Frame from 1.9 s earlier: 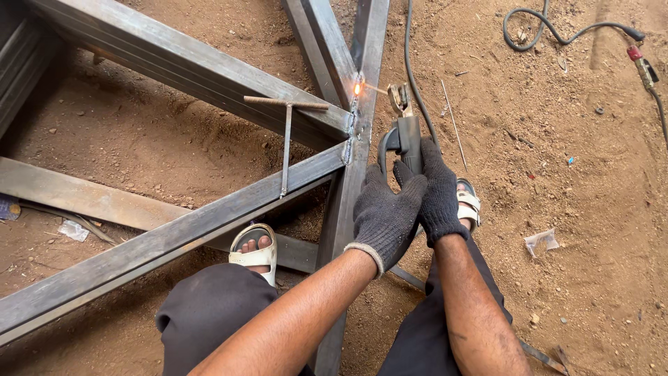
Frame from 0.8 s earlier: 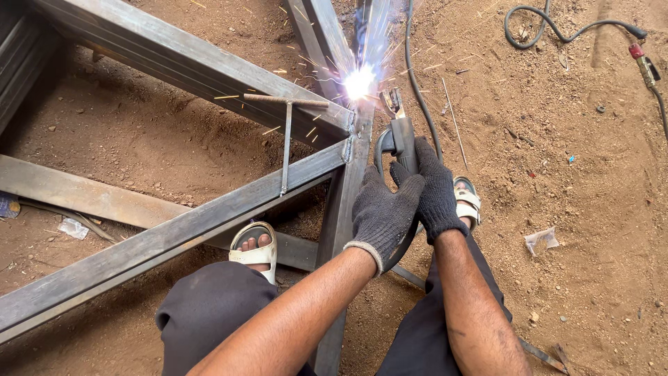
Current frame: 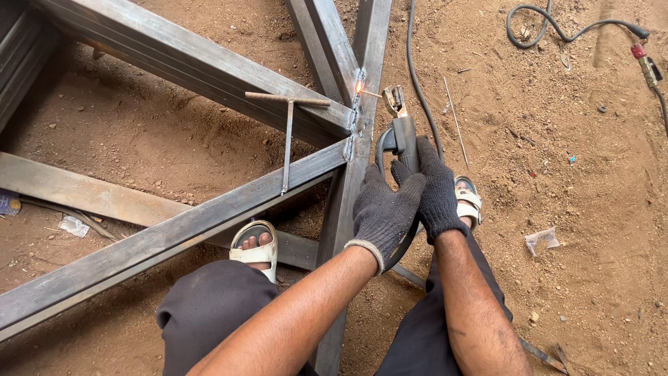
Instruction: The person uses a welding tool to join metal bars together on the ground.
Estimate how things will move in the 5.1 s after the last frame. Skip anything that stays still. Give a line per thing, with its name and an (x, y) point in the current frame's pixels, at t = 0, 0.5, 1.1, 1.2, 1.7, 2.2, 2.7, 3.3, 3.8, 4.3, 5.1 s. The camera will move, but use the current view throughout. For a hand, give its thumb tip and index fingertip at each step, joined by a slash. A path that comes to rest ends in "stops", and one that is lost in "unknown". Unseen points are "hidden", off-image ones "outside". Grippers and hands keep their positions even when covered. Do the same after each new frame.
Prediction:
right hand: (395, 166)/(416, 143) (394, 169)/(416, 146) (409, 171)/(419, 145) (411, 168)/(419, 141) (397, 171)/(417, 145) (396, 169)/(414, 143) (400, 168)/(415, 141) (394, 172)/(414, 149) (392, 169)/(413, 146) (396, 171)/(414, 149) (391, 168)/(414, 142)

